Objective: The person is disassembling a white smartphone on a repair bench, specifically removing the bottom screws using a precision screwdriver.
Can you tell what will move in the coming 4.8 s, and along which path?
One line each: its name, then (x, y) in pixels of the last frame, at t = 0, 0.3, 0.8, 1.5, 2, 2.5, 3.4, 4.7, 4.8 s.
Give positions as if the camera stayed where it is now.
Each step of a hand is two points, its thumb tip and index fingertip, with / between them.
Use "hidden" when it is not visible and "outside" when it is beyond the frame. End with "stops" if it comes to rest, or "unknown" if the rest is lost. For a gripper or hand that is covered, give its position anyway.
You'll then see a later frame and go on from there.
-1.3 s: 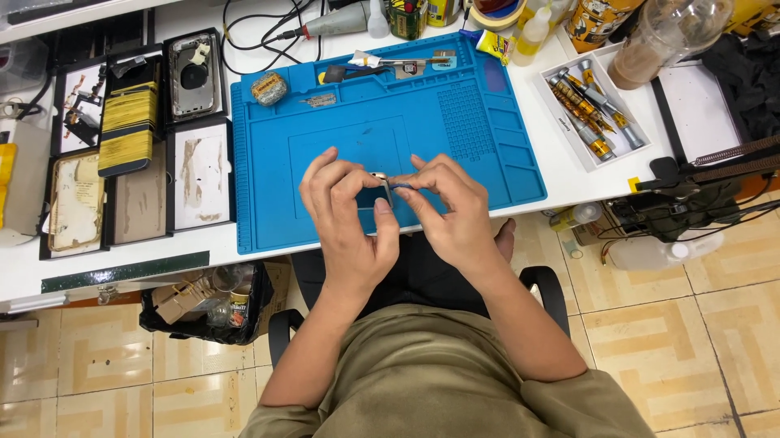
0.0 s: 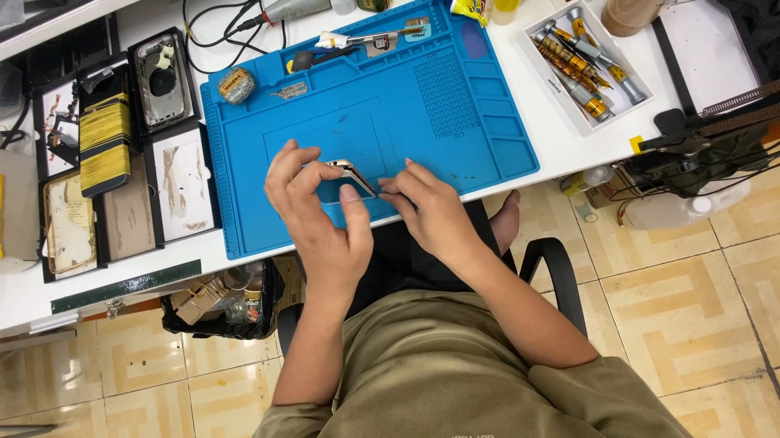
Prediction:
white smartphone: (349, 180) (324, 185) (293, 198) (339, 217) (355, 214) (368, 211) (384, 185) (306, 178) (305, 178)
purple opening pick: (379, 191) (385, 170) (315, 90) (321, 110) stops
left hand: (346, 187)/(339, 177) (354, 171)/(333, 182) (348, 191)/(265, 217) (382, 218)/(312, 209) (390, 213)/(332, 215) (396, 214)/(337, 204) (379, 200)/(332, 179) (248, 189)/(259, 121) (248, 189)/(259, 122)
right hand: (384, 195)/(384, 194) (386, 173)/(387, 165) (317, 102)/(308, 95) (357, 228)/(331, 207) (375, 226)/(351, 209) (395, 222)/(372, 206) (443, 174)/(427, 158) (323, 240)/(350, 172) (324, 238)/(349, 170)

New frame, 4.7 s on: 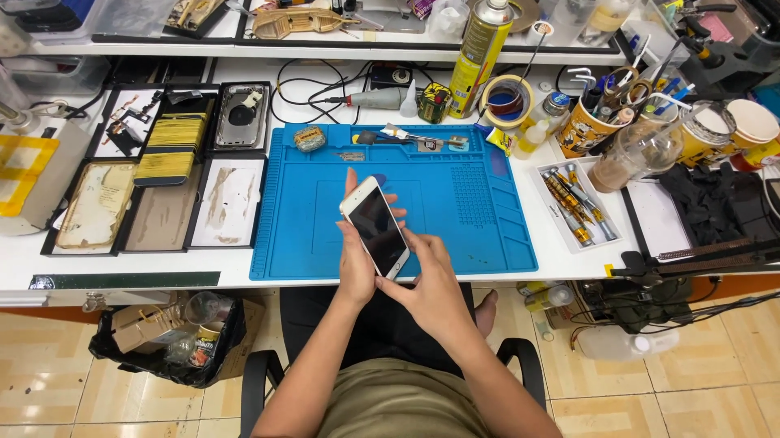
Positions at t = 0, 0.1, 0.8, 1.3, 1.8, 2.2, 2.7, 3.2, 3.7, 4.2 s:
white smartphone: (374, 227) (373, 227) (374, 224) (374, 227) (372, 227) (373, 229) (375, 235) (373, 234) (369, 233) (357, 228)
right hand: (372, 282)/(404, 233) (371, 281)/(402, 232) (374, 279)/(402, 233) (374, 279)/(403, 233) (375, 280)/(403, 230) (377, 281)/(401, 230) (375, 284)/(398, 227) (380, 278)/(383, 226) (380, 279)/(379, 225) (384, 269)/(382, 226)

